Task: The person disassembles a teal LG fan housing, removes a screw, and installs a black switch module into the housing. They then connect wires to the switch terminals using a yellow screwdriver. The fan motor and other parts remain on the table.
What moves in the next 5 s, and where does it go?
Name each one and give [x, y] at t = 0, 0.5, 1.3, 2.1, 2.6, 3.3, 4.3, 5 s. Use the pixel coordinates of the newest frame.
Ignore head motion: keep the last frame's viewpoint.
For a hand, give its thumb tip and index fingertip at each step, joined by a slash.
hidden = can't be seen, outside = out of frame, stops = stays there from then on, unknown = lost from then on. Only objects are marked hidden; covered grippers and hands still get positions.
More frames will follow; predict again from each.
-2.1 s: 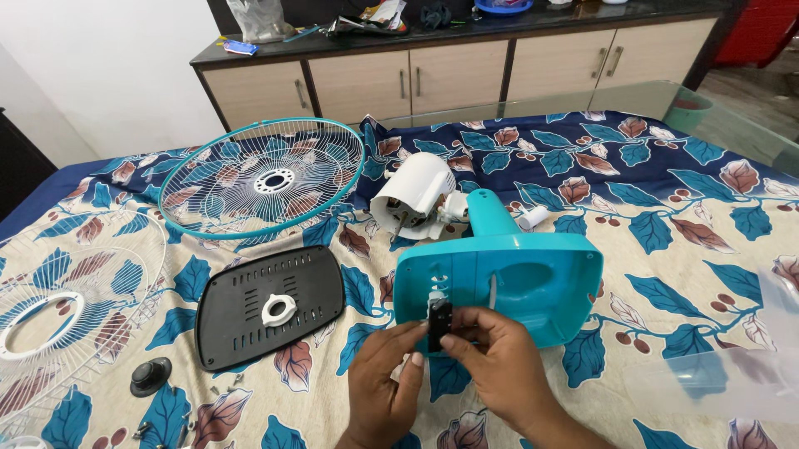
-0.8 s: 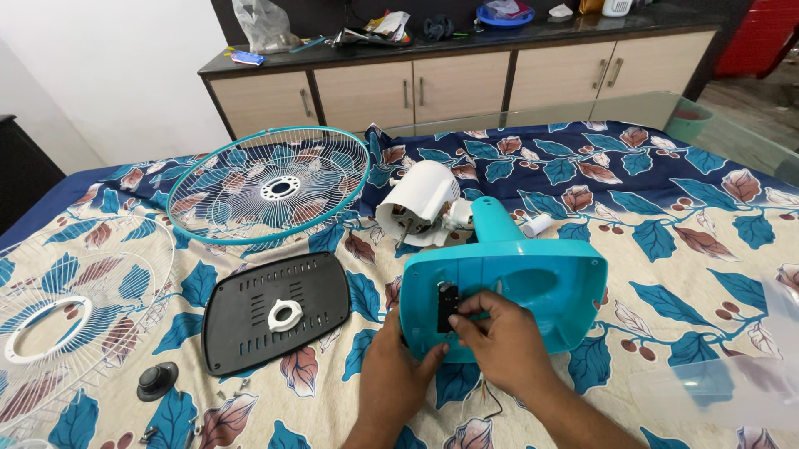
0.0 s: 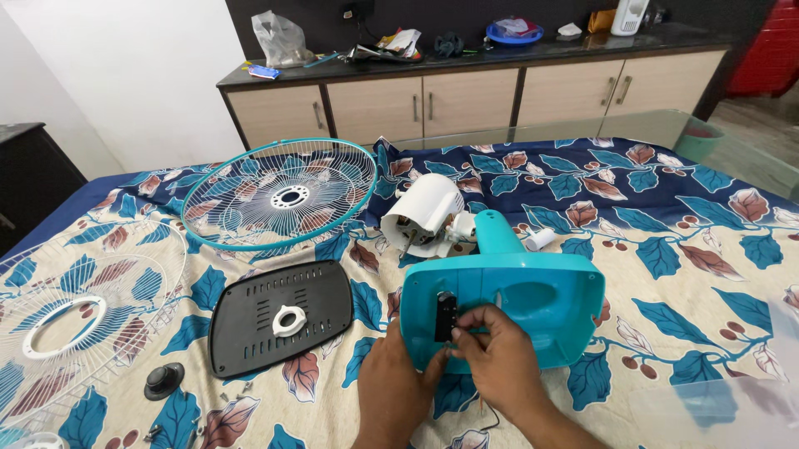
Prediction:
left hand: [447, 355]/[403, 317] [443, 354]/[408, 316] [407, 366]/[372, 320] outside outside/[132, 446] outside [126, 437]/[138, 416] [234, 427]/[227, 413]
right hand: [454, 330]/[457, 326] [443, 365]/[450, 341] [418, 395]/[425, 392] [246, 402]/[248, 391] [233, 401]/[231, 386] [243, 397]/[241, 397] [270, 359]/[256, 352] [273, 356]/[268, 352]

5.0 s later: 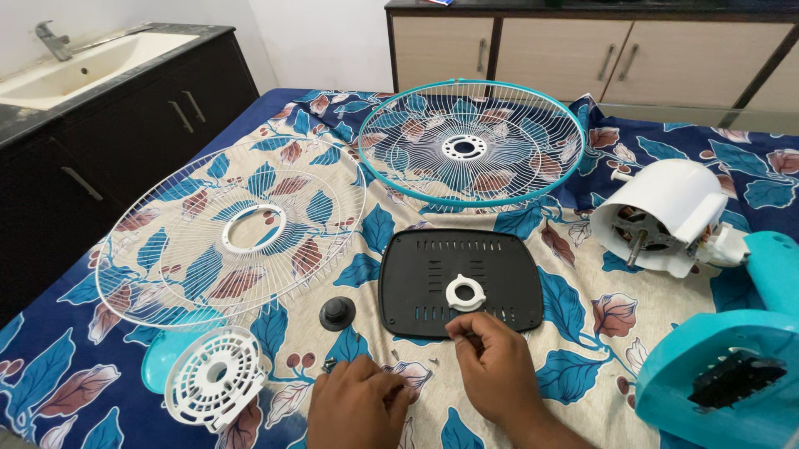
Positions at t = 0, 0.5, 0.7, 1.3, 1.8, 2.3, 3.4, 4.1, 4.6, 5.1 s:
left hand: [411, 398]/[404, 379] [324, 373]/[321, 366] [298, 389]/[292, 385] [487, 401]/[486, 384] [671, 425]/[662, 406] [620, 423]/[624, 411] outside outside/[710, 432] [718, 445]/[707, 422] [719, 440]/[701, 419]
right hand: [460, 337]/[453, 329] [456, 337]/[451, 334] [446, 337]/[446, 336] outside outside outside outside outside outside outside

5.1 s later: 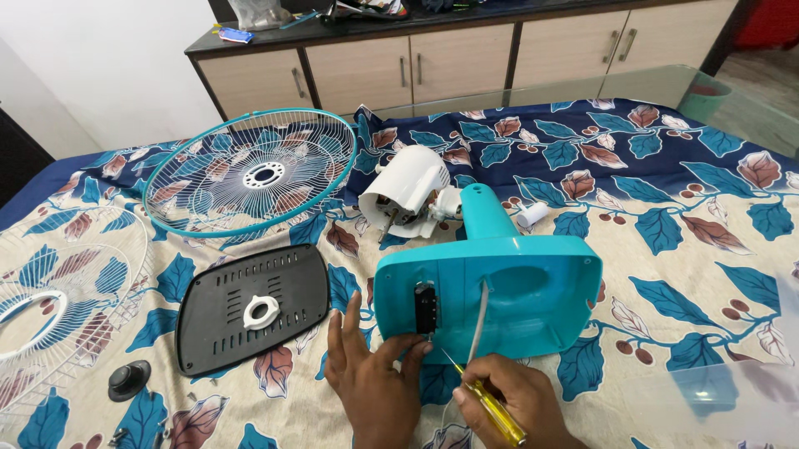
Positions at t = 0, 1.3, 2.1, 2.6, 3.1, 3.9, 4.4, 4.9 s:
yellow screwdriver: [491, 404] [479, 394] [456, 419] [439, 428] [427, 433] stops
left hand: [428, 348]/[416, 339] [419, 350]/[415, 339] [404, 367]/[392, 351] outside/[438, 430] outside outside outside outside
right hand: [461, 395]/[471, 381] [453, 391]/[460, 380] [429, 415]/[443, 389] [432, 419]/[440, 394] [445, 429]/[434, 440] [432, 414]/[422, 424] [438, 415]/[419, 430] [440, 417]/[420, 430]

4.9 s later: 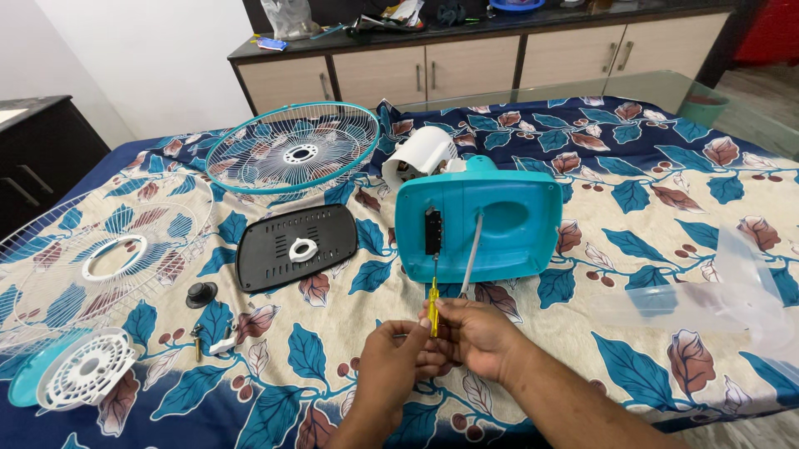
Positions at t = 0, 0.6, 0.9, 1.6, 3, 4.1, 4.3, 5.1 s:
left hand: [428, 326]/[427, 329] [430, 314]/[413, 310] [431, 324]/[414, 315] [435, 320]/[409, 306] [439, 327]/[410, 284] [407, 252]/[385, 225] [410, 256]/[404, 238] [408, 255]/[407, 244]

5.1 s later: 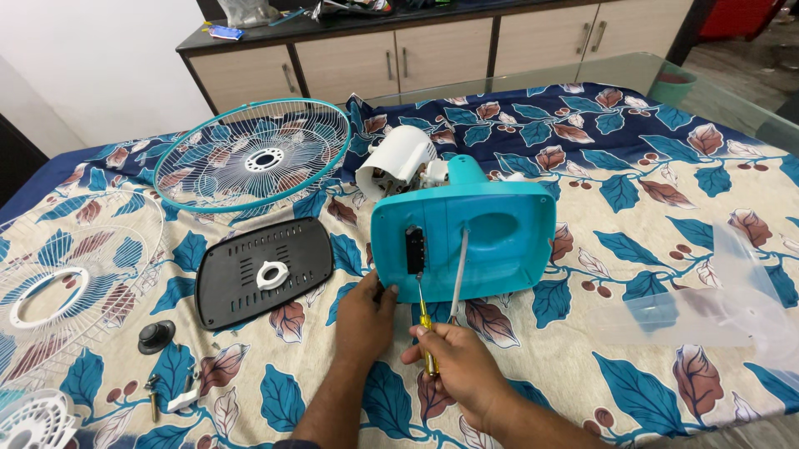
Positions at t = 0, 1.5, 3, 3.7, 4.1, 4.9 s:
yellow screwdriver: [426, 328] [420, 313] [493, 287] [499, 275] [489, 280] [462, 341]
grey cable with wire ends: [459, 274] [459, 274] [466, 272] [484, 266] [472, 273] [476, 261]
left hand: [394, 287]/[392, 273] [393, 291]/[391, 266] [465, 340]/[442, 313] [435, 316]/[432, 289] [424, 304]/[423, 296] [426, 304]/[425, 296]
right hand: [423, 329]/[411, 336] [419, 310]/[417, 325] [459, 303]/[457, 302] [467, 287]/[468, 287] [473, 290]/[485, 279] [438, 315]/[437, 287]

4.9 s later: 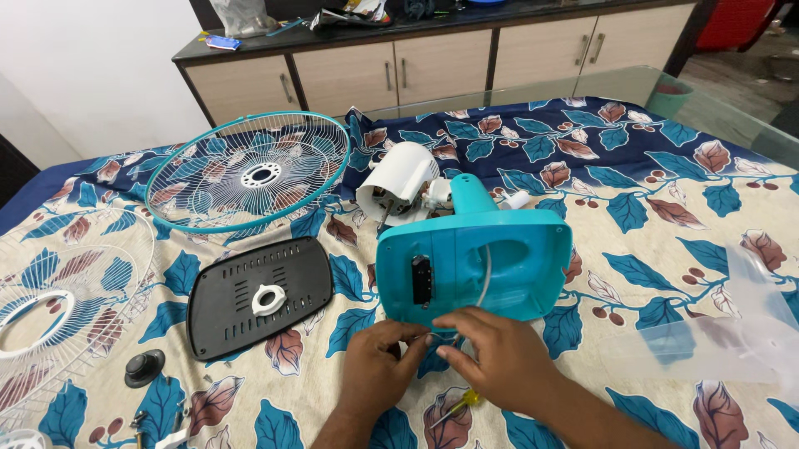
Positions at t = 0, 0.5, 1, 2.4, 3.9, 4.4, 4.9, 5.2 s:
grey cable with wire ends: [482, 294] [487, 297] [494, 295] [488, 275] [484, 277] [485, 275] [486, 269] [488, 268]
left hand: [429, 342]/[427, 333] [428, 342]/[424, 333] [429, 339]/[424, 339] [383, 307]/[373, 302] [384, 309]/[378, 305] stops
right hand: [442, 355]/[441, 324] [446, 344]/[445, 333] [444, 346]/[444, 332] [438, 300]/[440, 304] [428, 297]/[432, 297] [436, 296]/[436, 294] stops

